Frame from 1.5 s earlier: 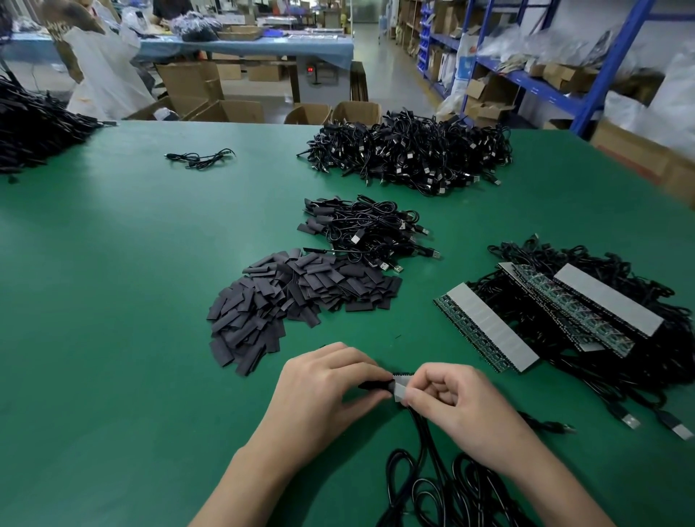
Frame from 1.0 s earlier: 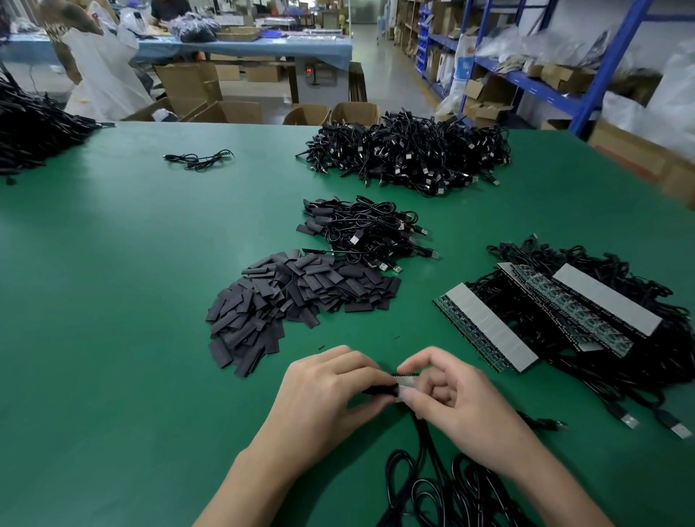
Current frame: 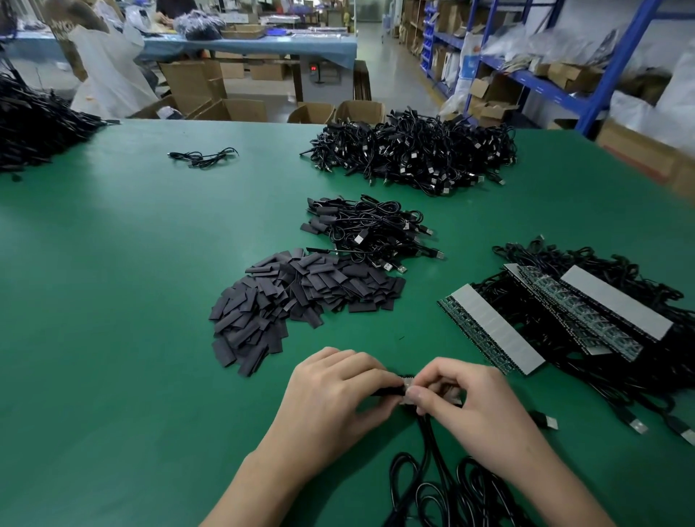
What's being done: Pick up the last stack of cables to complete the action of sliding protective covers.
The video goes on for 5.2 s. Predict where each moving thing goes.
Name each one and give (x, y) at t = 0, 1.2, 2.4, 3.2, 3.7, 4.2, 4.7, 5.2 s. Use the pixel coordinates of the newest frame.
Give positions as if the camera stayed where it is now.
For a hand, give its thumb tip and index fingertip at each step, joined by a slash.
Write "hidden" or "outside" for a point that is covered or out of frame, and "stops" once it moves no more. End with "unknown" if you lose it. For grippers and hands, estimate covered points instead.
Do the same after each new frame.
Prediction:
grey circuit board strip with black cables: (408, 387) (408, 387) (408, 387) (413, 382) (422, 378) (420, 385) (414, 382) (412, 386)
black USB cable with small circuit board: (410, 392) (420, 373) (412, 349) hidden hidden hidden hidden hidden
flat black protective sleeve: (390, 391) (398, 359) (368, 329) hidden hidden hidden hidden hidden
left hand: (403, 392)/(399, 385) (384, 366)/(386, 343) (353, 335)/(352, 316) (400, 406)/(397, 368) (395, 375)/(390, 377) (394, 364)/(390, 389) (386, 349)/(385, 392) (385, 351)/(369, 392)
right hand: (407, 394)/(410, 396) (418, 376)/(413, 377) (431, 360)/(427, 368) (387, 327)/(387, 338) (399, 383)/(403, 376) (394, 385)/(397, 382) (386, 378)/(388, 380) (383, 379)/(384, 379)

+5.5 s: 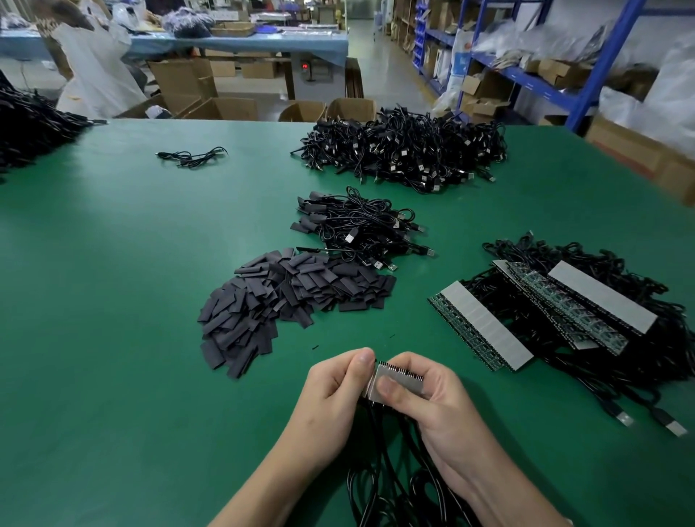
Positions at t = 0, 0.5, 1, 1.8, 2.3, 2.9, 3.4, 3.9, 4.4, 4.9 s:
grey circuit board strip with black cables: (396, 384) (408, 385) (407, 402) stops
black USB cable with small circuit board: hidden (365, 380) (436, 341) (397, 378) (406, 379) (402, 374) (391, 348) (396, 350) (414, 354) (422, 360)
flat black protective sleeve: hidden hidden hidden hidden hidden hidden hidden (248, 353) (360, 352) (393, 377)
left hand: (372, 349)/(353, 390) (360, 340)/(386, 355) (335, 326)/(349, 314) (252, 366)/(248, 347) (253, 363)/(247, 344) (251, 352)/(248, 335) (254, 359)/(244, 345) (244, 358)/(244, 348) (361, 363)/(355, 352) (391, 381)/(387, 370)
right hand: (371, 378)/(371, 377) (380, 373)/(378, 354) (423, 342)/(415, 361) (388, 379)/(401, 398) (390, 383)/(405, 386) (402, 376)/(411, 388) (391, 353)/(401, 361) (397, 355)/(406, 359) (408, 356)/(418, 361) (398, 367)/(409, 383)

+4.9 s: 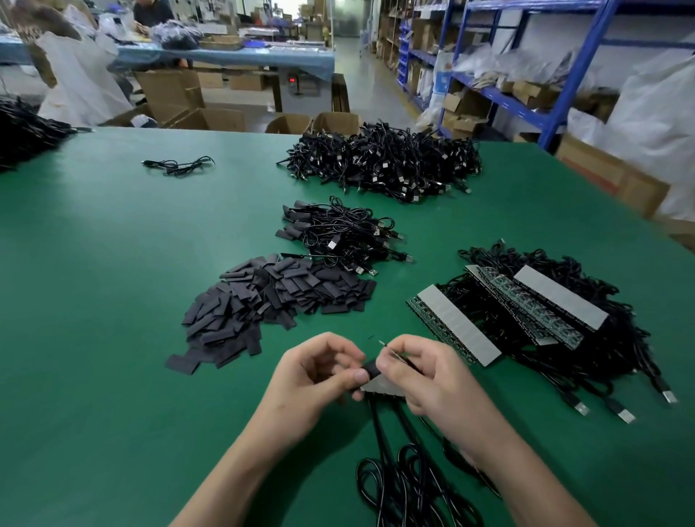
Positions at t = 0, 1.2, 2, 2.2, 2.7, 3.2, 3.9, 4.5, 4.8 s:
black USB cable with small circuit board: (395, 354) (397, 361) (400, 364) (402, 363) (396, 368) (395, 369) (380, 367) (378, 372) (376, 376)
flat black protective sleeve: (369, 371) (366, 371) (368, 376) (368, 375) (362, 383) (362, 382) (349, 365) (349, 368) (350, 374)
left hand: (367, 374)/(363, 364) (374, 382)/(375, 355) (371, 381)/(371, 358) (370, 380)/(371, 358) (375, 385)/(376, 368) (376, 384)/(375, 372) (360, 371)/(361, 356) (361, 373)/(360, 358) (363, 380)/(363, 363)
right hand: (373, 360)/(384, 375) (376, 368)/(374, 376) (375, 379)/(370, 378) (375, 379)/(371, 378) (379, 384)/(382, 390) (380, 383)/(380, 387) (383, 364)/(381, 391) (379, 369)/(381, 396) (378, 373)/(379, 398)

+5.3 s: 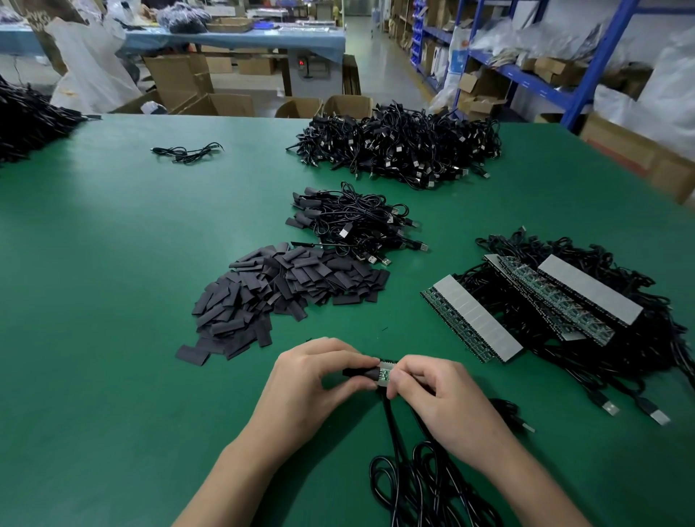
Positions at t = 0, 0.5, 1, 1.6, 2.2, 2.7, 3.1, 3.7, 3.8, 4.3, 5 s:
right hand: (391, 373)/(393, 399) (387, 378)/(392, 404) (395, 377)/(389, 362) (394, 387)/(395, 372) (396, 383)/(403, 376) (392, 381)/(393, 379) (392, 379)/(393, 384) (390, 380)/(391, 386) (391, 378)/(390, 383) (391, 382)/(396, 395) (391, 377)/(389, 388)

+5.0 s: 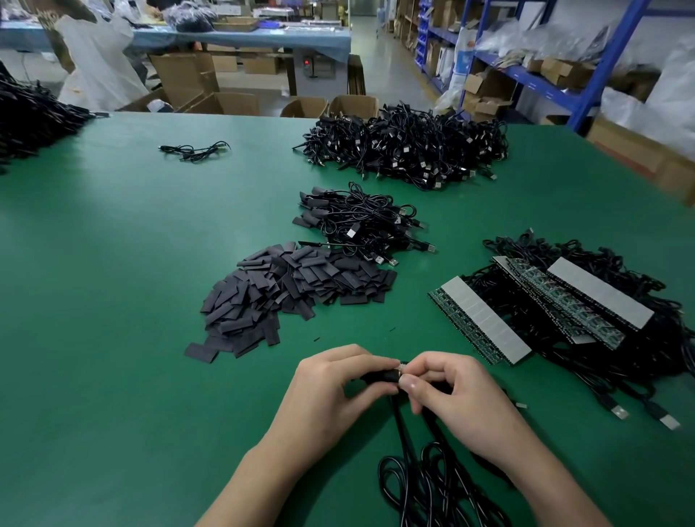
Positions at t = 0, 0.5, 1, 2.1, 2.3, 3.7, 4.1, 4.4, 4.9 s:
black USB cable with small circuit board: (403, 376) (403, 369) (403, 373) (417, 346) (419, 347) (401, 333) (371, 160) hidden hidden
flat black protective sleeve: (381, 376) (376, 368) (378, 373) (394, 338) (397, 340) (362, 333) (339, 163) hidden hidden
left hand: (397, 383)/(398, 362) (387, 373)/(388, 357) (390, 377)/(392, 359) (380, 360)/(380, 321) (378, 359)/(383, 325) (334, 319)/(333, 345) (350, 337)/(350, 341) (393, 370)/(379, 333) (393, 381)/(384, 354)
right hand: (400, 378)/(398, 388) (404, 375)/(407, 382) (399, 373)/(415, 394) (413, 352)/(414, 359) (417, 351)/(416, 357) (415, 344)/(414, 353) (384, 159)/(386, 155) (373, 262)/(374, 262) (392, 372)/(398, 369)

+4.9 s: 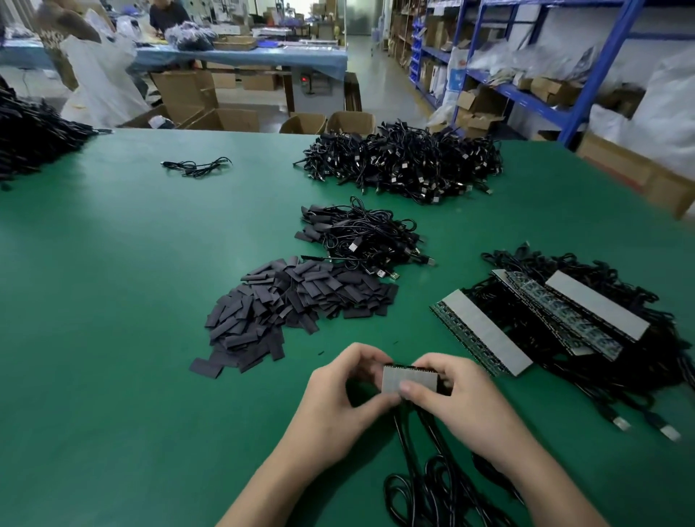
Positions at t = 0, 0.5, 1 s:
left hand: (399, 395)/(390, 367) (391, 370)/(392, 384) (383, 370)/(380, 384)
right hand: (397, 385)/(402, 382) (388, 381)/(386, 381) (428, 341)/(429, 319)

